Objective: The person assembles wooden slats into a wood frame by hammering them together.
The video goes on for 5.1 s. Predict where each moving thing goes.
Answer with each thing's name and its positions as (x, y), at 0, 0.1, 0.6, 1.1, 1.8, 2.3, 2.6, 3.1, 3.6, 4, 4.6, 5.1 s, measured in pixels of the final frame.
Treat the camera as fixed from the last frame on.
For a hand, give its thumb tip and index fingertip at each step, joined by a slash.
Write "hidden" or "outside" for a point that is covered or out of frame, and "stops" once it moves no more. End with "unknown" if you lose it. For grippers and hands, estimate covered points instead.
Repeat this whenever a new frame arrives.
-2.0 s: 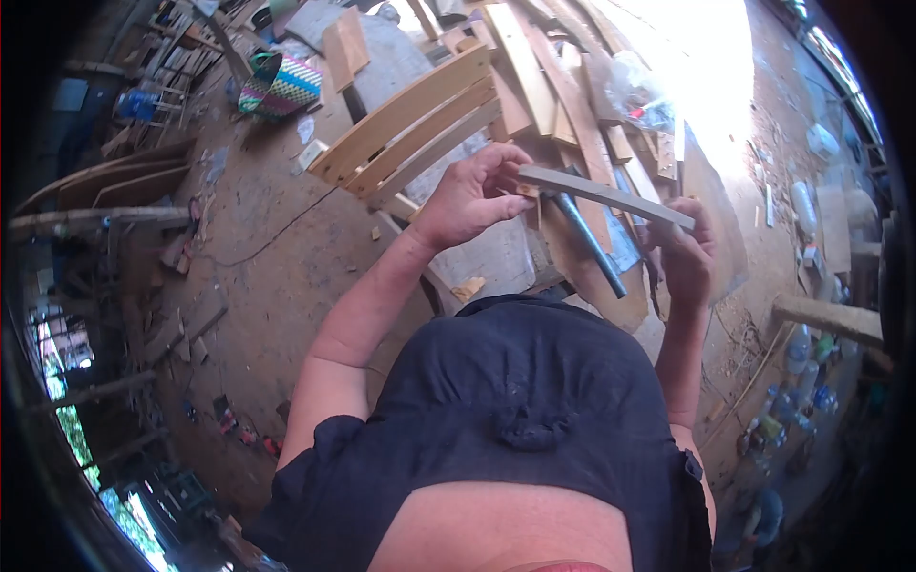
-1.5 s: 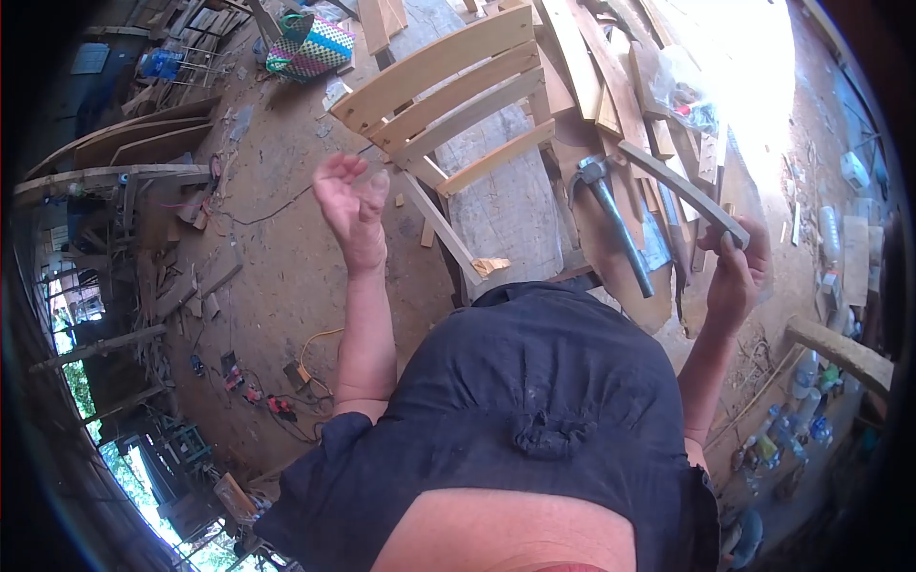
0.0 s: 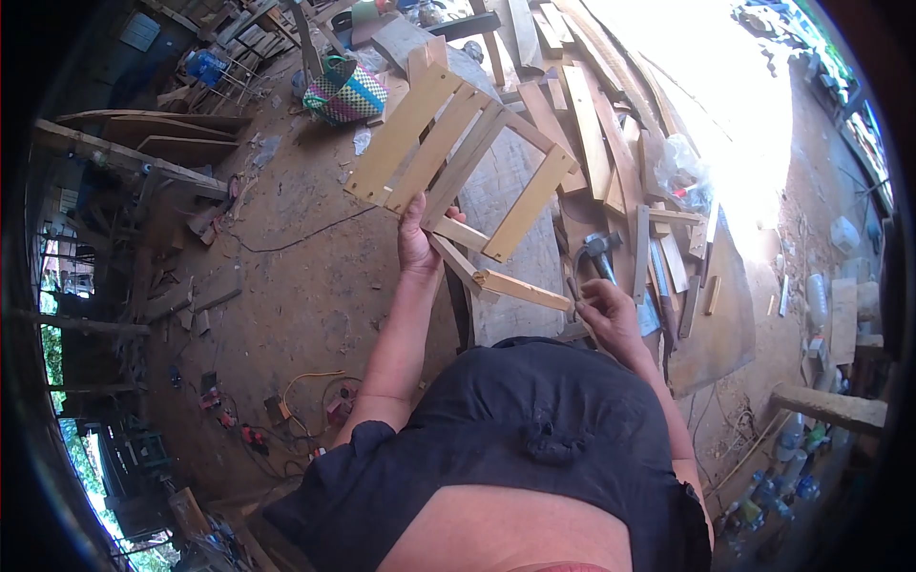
slatted wooden chair frame: (461, 160) (459, 162) (458, 138) (459, 144) (454, 158) (460, 181) (467, 186) (476, 183) (471, 189) (465, 190) (452, 188) (449, 189)
L-shaped pair of joined wooden slats: (641, 249) (641, 249) (641, 249) (641, 249) (641, 249) (641, 249) (641, 249) (641, 249) (642, 240) (643, 240) (658, 226) (636, 229)
left hand: (416, 194)/(434, 192) (418, 194)/(437, 190) (440, 198)/(453, 176) (459, 220)/(471, 190) (415, 201)/(423, 195) (415, 210)/(430, 215) (428, 213)/(439, 216) (437, 214)/(445, 211) (427, 204)/(436, 209) (414, 198)/(429, 205) (401, 202)/(423, 202) (399, 208)/(419, 211)
right hand: (579, 310)/(584, 283) (565, 321)/(568, 296) (608, 219)/(564, 212) (611, 227)/(579, 208) (580, 250)/(531, 269) (586, 296)/(588, 259) (526, 317)/(523, 257) (537, 329)/(532, 266) (627, 278)/(650, 246) (635, 276)/(654, 242) (653, 264)/(666, 239) (640, 270)/(646, 242)

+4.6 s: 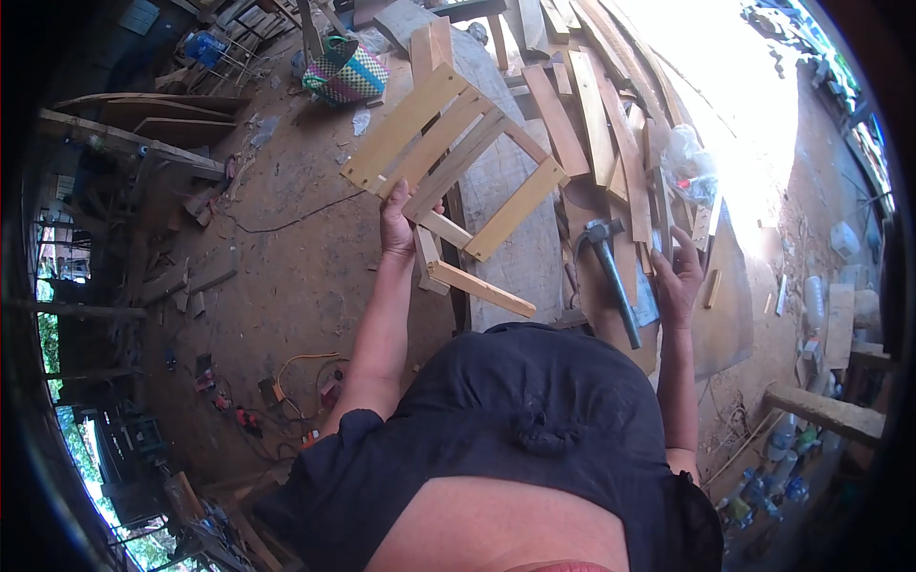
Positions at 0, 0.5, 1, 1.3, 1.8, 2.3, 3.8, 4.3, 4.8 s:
slatted wooden chair frame: (452, 167) (449, 168) (482, 153) (486, 156) (506, 181) (491, 198) (484, 211) (487, 231) (505, 239)
L-shaped pair of joined wooden slats: (663, 214) (641, 216) (612, 176) (589, 149) (539, 99) (476, 118) (573, 155) (581, 121) (556, 153)
left hand: (399, 180)/(422, 180) (397, 186)/(417, 190) (411, 190)/(451, 187) (430, 197)/(469, 196) (441, 233)/(441, 229) (439, 185)/(430, 167) (420, 200)/(424, 205) (428, 192)/(438, 206) (424, 200)/(442, 192)
right hand: (657, 253)/(670, 228) (644, 258)/(651, 230) (560, 249)/(566, 229) (557, 223)/(555, 206) (584, 155)/(569, 135) (544, 155)/(522, 140) (568, 188)/(562, 173) (601, 174)/(579, 164) (608, 151)/(589, 165)

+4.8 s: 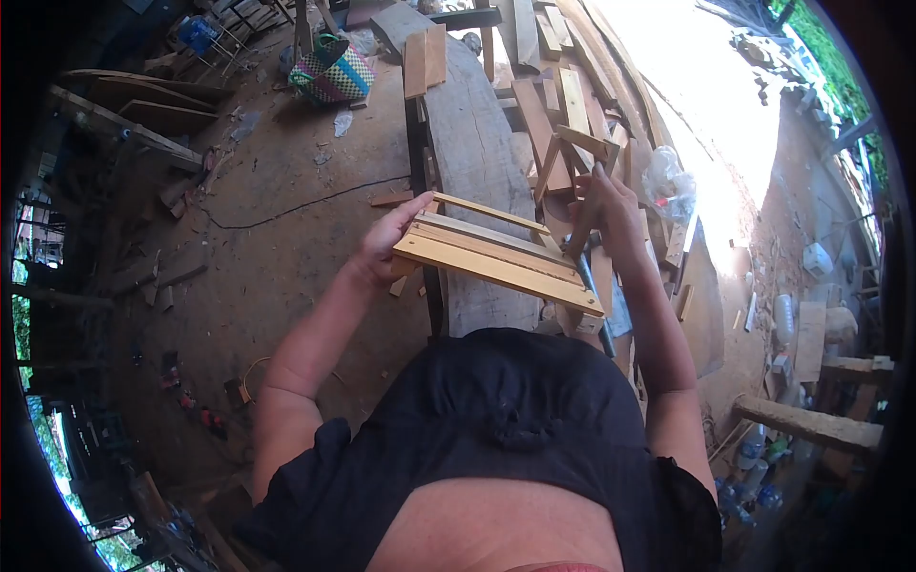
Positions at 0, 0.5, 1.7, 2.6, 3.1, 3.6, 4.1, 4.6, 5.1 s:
slatted wooden chair frame: (494, 246) (446, 247) (491, 165) (458, 195) (435, 228) (454, 222) (470, 217) (487, 228) (511, 230)
L-shaped pair of joined wooden slats: (550, 166) (542, 190) hidden (557, 199) (571, 132) (564, 136) (584, 151) (604, 149) (613, 177)
left hand: (417, 202)/(434, 196) (381, 203)/(406, 209) (417, 110)/(431, 113) (364, 128)/(412, 124) (349, 190)/(380, 171) (402, 236)/(406, 199) (411, 228)/(407, 196) (419, 217)/(434, 197) (370, 192)/(442, 137)
right hand: (599, 167)/(578, 179) (559, 186)/(548, 197) (596, 161)/(575, 160) (562, 213)/(552, 217) (540, 226)/(544, 202) (550, 230)/(552, 199) (570, 232)/(568, 200) (587, 224)/(593, 195) (644, 189)/(636, 185)

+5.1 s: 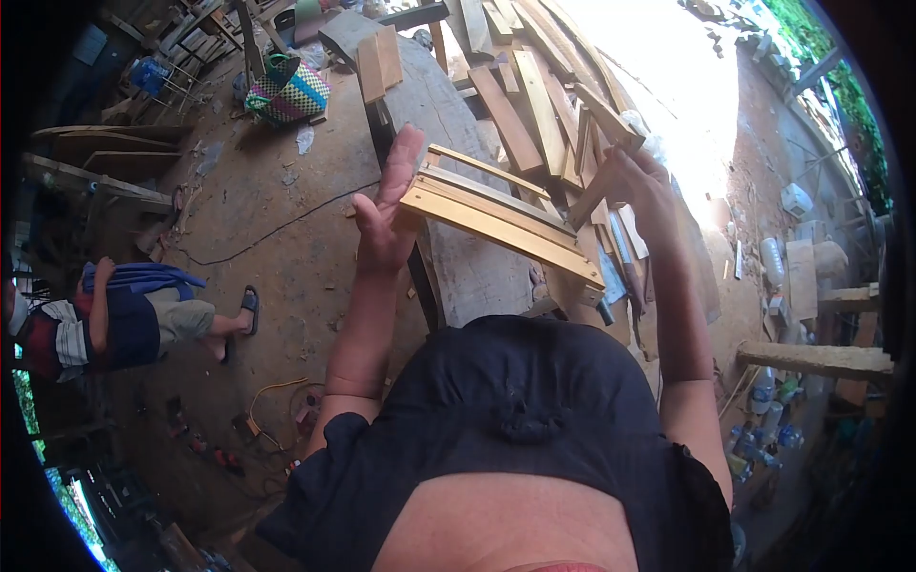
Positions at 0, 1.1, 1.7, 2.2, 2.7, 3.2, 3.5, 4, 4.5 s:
slatted wooden chair frame: (494, 212) (427, 219) (415, 233) (413, 221) (405, 234) (411, 236) stops
L-shaped pair of joined wooden slats: (584, 146) (635, 158) (598, 179) (545, 166) (482, 174) (491, 131) (490, 139) (493, 147) (492, 150)
left hand: (349, 195)/(410, 132) (327, 112)/(389, 139) (344, 109)/(409, 145) (332, 116)/(411, 137) (348, 55)/(420, 61) (337, 117)/(415, 112) (373, 163)/(411, 148) (414, 166)/(440, 144) (405, 163)/(438, 149)
right hand: (617, 152)/(607, 150) (666, 182)/(641, 182) (603, 190)/(592, 169) (545, 153)/(537, 153) (470, 175)/(483, 162) (490, 122)/(501, 119) (497, 126)/(505, 129) (506, 139)/(510, 146) (505, 140)/(511, 146)

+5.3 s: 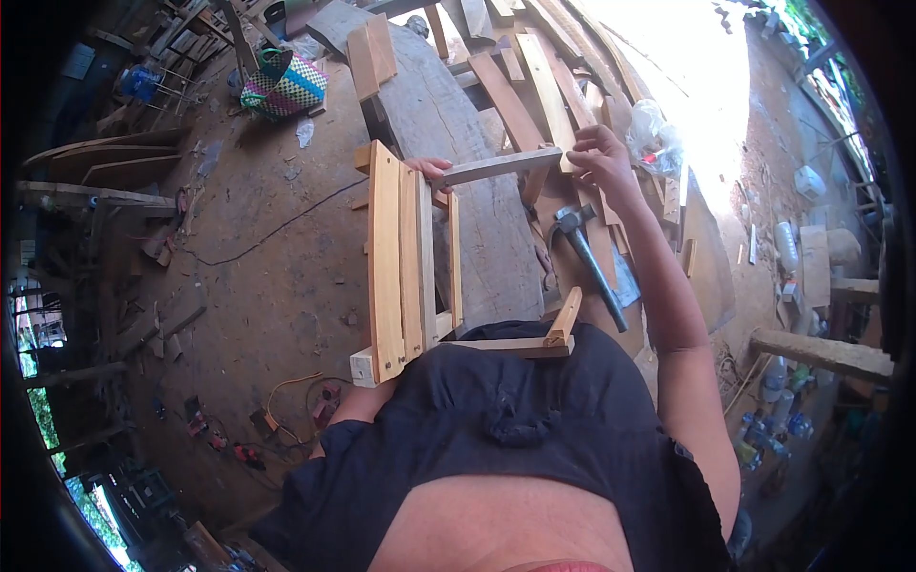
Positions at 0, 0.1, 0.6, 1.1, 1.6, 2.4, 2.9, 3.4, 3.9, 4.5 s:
slatted wooden chair frame: (415, 265) (414, 262) (424, 251) (410, 249) (415, 250) (418, 249) (422, 248) (417, 252) (424, 245) (424, 246)
L-shaped pair of joined wooden slats: (501, 166) (498, 162) (488, 148) (476, 145) (488, 156) (495, 165) (509, 174) (505, 172) (511, 175) (503, 169)
left hand: (408, 177)/(430, 164) (416, 186)/(437, 170) (422, 192)/(431, 159) (407, 182)/(416, 160) (398, 163)/(412, 150) (412, 187)/(427, 158) (412, 175)/(429, 152) (404, 170)/(421, 153) (407, 155)/(419, 140) (419, 156)/(424, 142)
right hand: (566, 155)/(572, 139) (563, 170)/(572, 134) (579, 345)/(559, 289) (567, 289)/(551, 277) (569, 268)/(552, 251) (554, 151)/(544, 149) (574, 180)/(561, 165) (569, 181)/(560, 164) (571, 176)/(562, 159) (563, 188)/(562, 157)

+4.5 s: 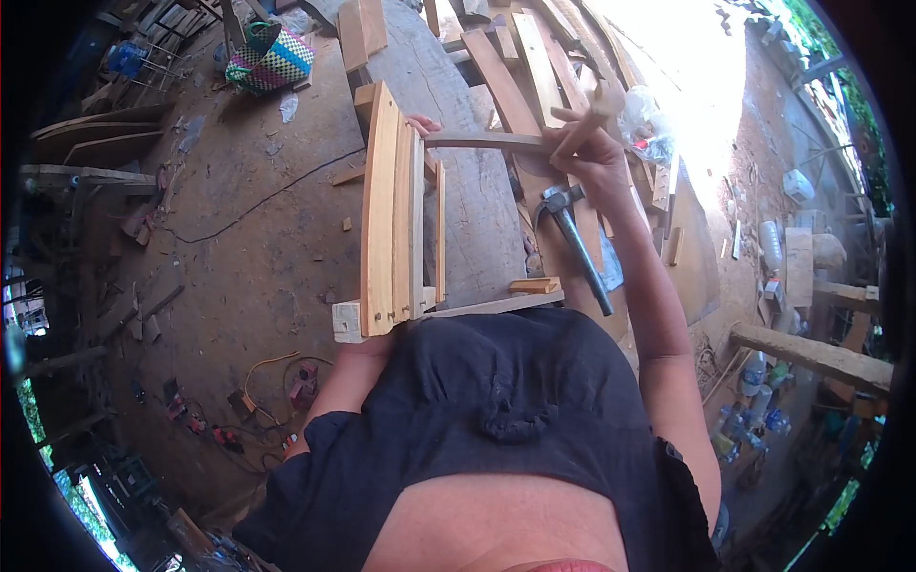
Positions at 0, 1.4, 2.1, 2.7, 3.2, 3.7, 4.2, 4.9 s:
slatted wooden chair frame: (406, 217) (405, 223) (405, 221) (390, 212) (448, 44) (485, 177) stops
L-shaped pair of joined wooden slats: (494, 140) (499, 140) (498, 139) (613, 160) (674, 196) (661, 203) (598, 204) (491, 201)
left hand: (406, 124)/(412, 110) (372, 136)/(373, 123) (362, 137)/(363, 124) (374, 115)/(375, 103) (379, 16)/(376, 24) (436, 196)/(436, 165) (483, 216)/(489, 192) (419, 212)/(432, 203)
right hand: (555, 163)/(556, 131) (548, 167)/(555, 149) (551, 162)/(555, 145) (654, 203)/(657, 196) (698, 249)/(699, 243) (687, 253)/(684, 247) (642, 255)/(648, 240) (603, 275)/(611, 253)

